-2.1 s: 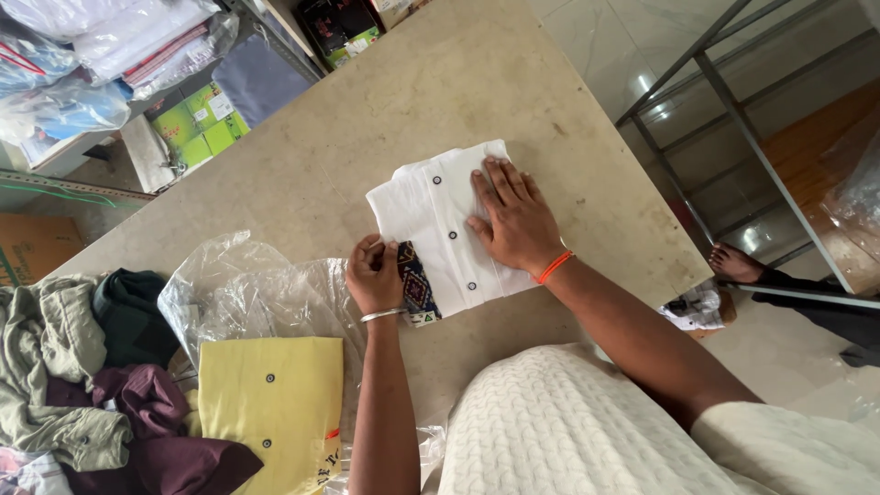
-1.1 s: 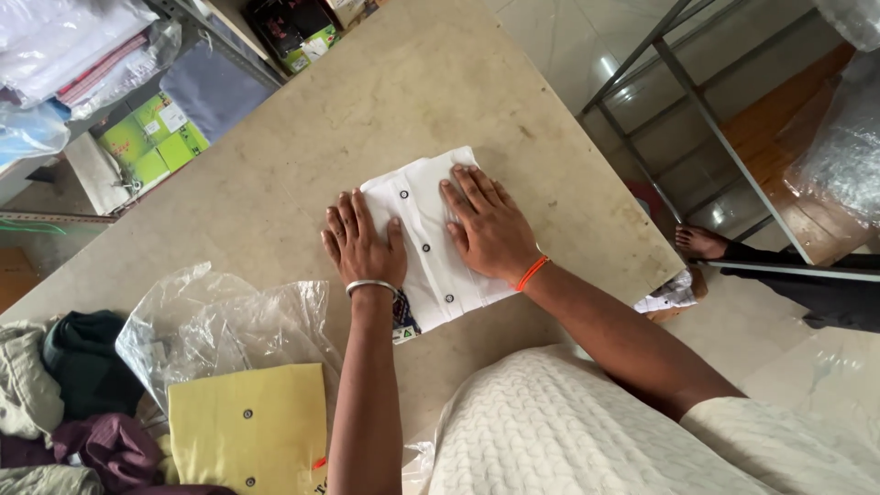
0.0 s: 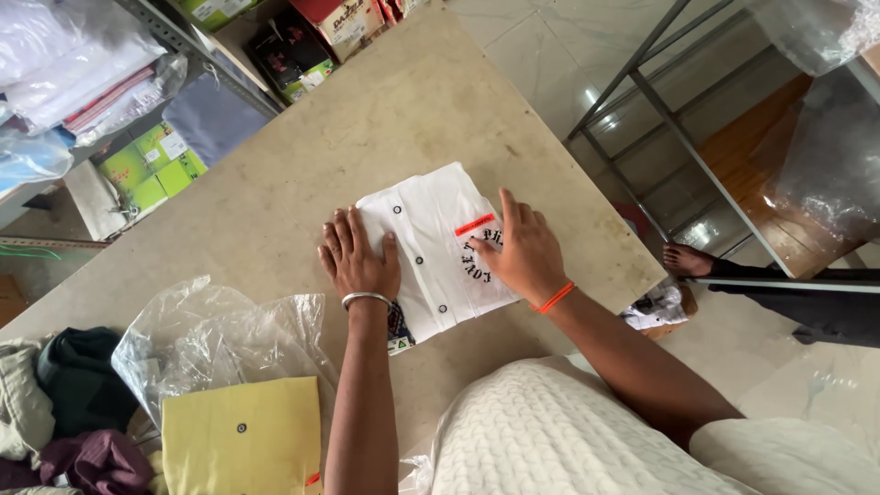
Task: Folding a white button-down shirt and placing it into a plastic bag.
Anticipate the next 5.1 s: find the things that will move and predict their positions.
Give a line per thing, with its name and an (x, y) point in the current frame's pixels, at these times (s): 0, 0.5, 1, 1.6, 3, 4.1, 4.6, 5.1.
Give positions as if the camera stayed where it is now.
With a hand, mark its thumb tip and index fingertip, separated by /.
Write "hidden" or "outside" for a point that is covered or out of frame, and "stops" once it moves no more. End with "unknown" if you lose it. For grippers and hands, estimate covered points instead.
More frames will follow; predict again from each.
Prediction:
white button-down shirt: (429, 256) (433, 255) (425, 253) (429, 251) (464, 255) (454, 288) (446, 295) (443, 291)
left hand: (389, 234)/(347, 207) (388, 234)/(347, 207) (388, 234)/(347, 206) (342, 277)/(341, 265) (328, 308)/(340, 303) (390, 306)/(386, 306) (386, 311)/(373, 303) (398, 274)/(357, 247)
right hand: (474, 242)/(505, 190) (481, 232)/(487, 234) (460, 247)/(459, 201) (464, 349)/(428, 293) (519, 276)/(503, 285) (499, 239)/(499, 222) (491, 250)/(496, 222) (445, 232)/(447, 184)

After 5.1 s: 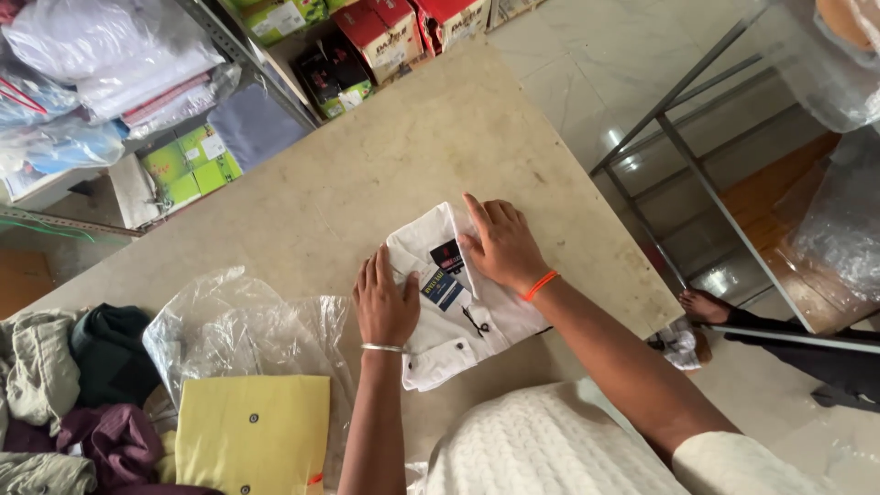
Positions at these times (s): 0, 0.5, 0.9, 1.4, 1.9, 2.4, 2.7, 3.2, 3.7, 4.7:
white button-down shirt: (457, 296) (474, 347) (478, 351) (462, 327) (473, 306) (480, 286) (473, 292) (448, 248) (454, 223) (467, 266)
left hand: (415, 275)/(379, 245) (416, 317)/(398, 298) (425, 312)/(391, 290) (479, 322)/(449, 288) (481, 313)/(419, 290) (489, 288)/(433, 257) (481, 288)/(430, 257) (453, 240)/(407, 208) (464, 225)/(409, 188) (461, 315)/(405, 278)
right hand: (464, 240)/(471, 194) (485, 285)/(483, 248) (493, 287)/(496, 245) (480, 327)/(474, 286) (493, 322)/(482, 277) (498, 294)/(491, 251) (491, 292)/(486, 251) (464, 244)/(458, 207) (477, 231)/(471, 187) (483, 262)/(476, 213)

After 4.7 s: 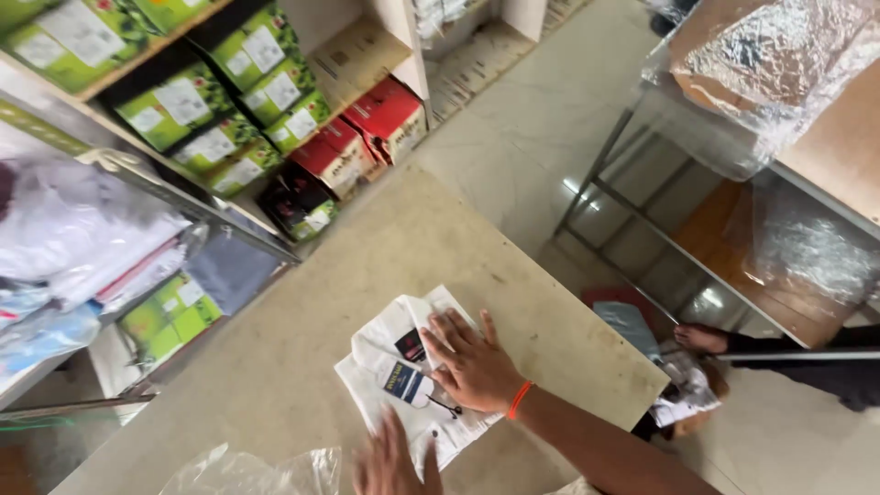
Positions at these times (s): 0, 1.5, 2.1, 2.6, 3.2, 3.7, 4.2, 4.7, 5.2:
white button-down shirt: (419, 378) (424, 356) stops
clear plastic bag: hidden hidden (322, 455) (357, 334) (368, 349) (364, 357) (360, 356) (400, 352) (358, 381)
right hand: (436, 370)/(425, 330) (540, 472)/(477, 401) (485, 456)/(480, 457) (462, 405)/(454, 410) (459, 427)/(442, 409) (466, 399)/(453, 393) (464, 404)/(446, 386) (461, 447)/(453, 388) (453, 410)/(444, 406)

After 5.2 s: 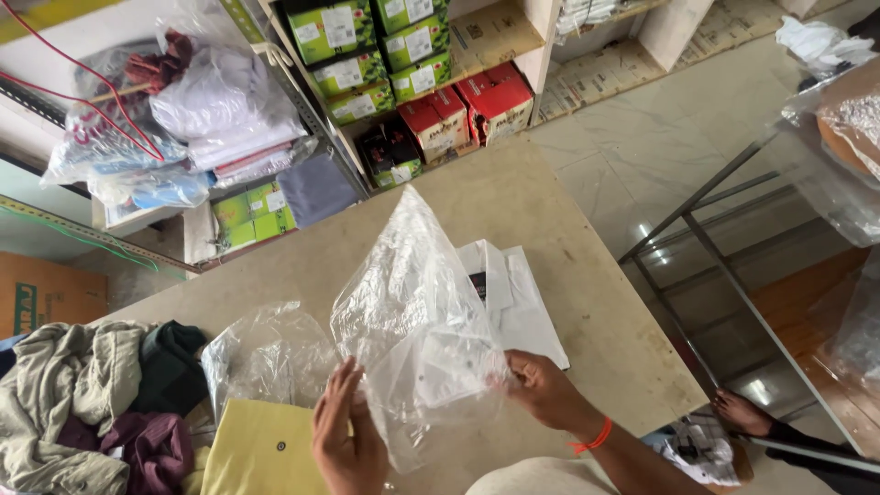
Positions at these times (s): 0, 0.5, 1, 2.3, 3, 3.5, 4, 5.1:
white button-down shirt: (484, 319) (479, 321) (594, 361) (581, 372) (562, 342) (566, 337) (571, 324) (554, 318)
clear plastic bag: (415, 327) (371, 275) (396, 278) (408, 292) (408, 294) (412, 294) (415, 290) (422, 256)
left hand: (360, 393)/(363, 372) (358, 349)/(354, 325) (428, 345)/(428, 322) (452, 343)/(454, 327) (485, 398)/(463, 340) (456, 371)/(450, 341) (487, 381)/(478, 349) (461, 366)/(455, 328)
right hand: (500, 375)/(490, 370) (492, 352)/(492, 308) (595, 400)/(626, 352) (584, 320)/(577, 299) (583, 303)/(621, 267) (548, 424)/(519, 389) (512, 376)/(510, 357) (478, 361)/(484, 349)

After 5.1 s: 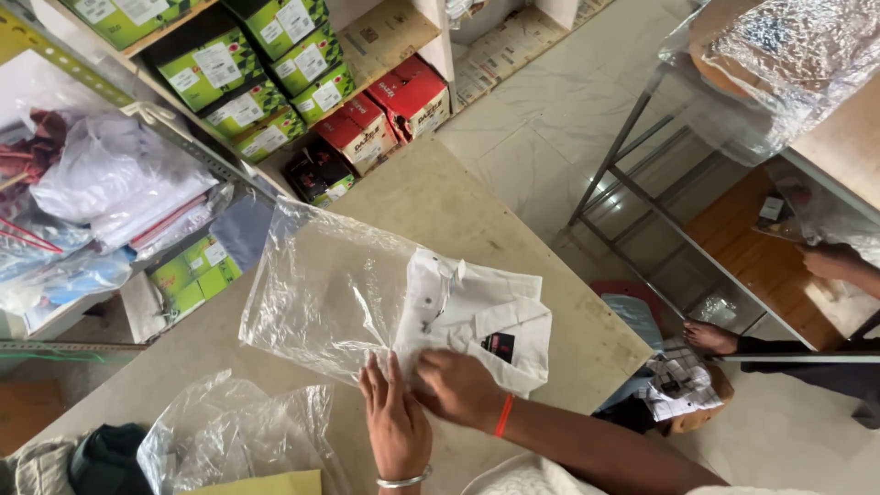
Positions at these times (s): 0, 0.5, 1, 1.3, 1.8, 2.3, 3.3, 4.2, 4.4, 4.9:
white button-down shirt: (474, 323) (465, 331) (473, 379) (469, 382) (470, 373) (470, 375) (481, 386) stops
clear plastic bag: (337, 292) (331, 289) (393, 254) (401, 253) (405, 242) (401, 242) (424, 275) (449, 251) (449, 252) (435, 254)
left hand: (404, 391)/(389, 355) (404, 399)/(388, 363) (387, 392)/(395, 351) (385, 374)/(358, 352) (386, 372)/(375, 353) (385, 373)/(377, 353) (401, 403)/(397, 382) (389, 363)/(381, 337) (381, 360)/(379, 335) (383, 373)/(383, 363)
right hand: (417, 383)/(420, 369) (470, 295)/(485, 248) (503, 355)/(520, 332) (509, 329)/(526, 292) (507, 302)/(510, 279) (506, 298)/(499, 274) (548, 349)/(532, 322) (533, 342)/(526, 330) stops

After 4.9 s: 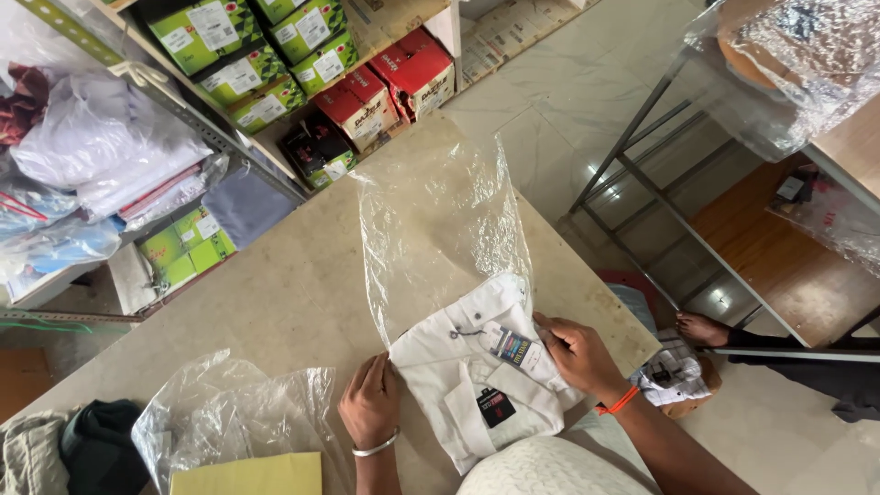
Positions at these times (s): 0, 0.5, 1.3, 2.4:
clear plastic bag: (443, 241) (438, 239) (429, 242) (416, 241)
left hand: (384, 361)/(384, 351) (385, 364)/(384, 356) (392, 373)/(389, 363) (390, 381)/(388, 373)

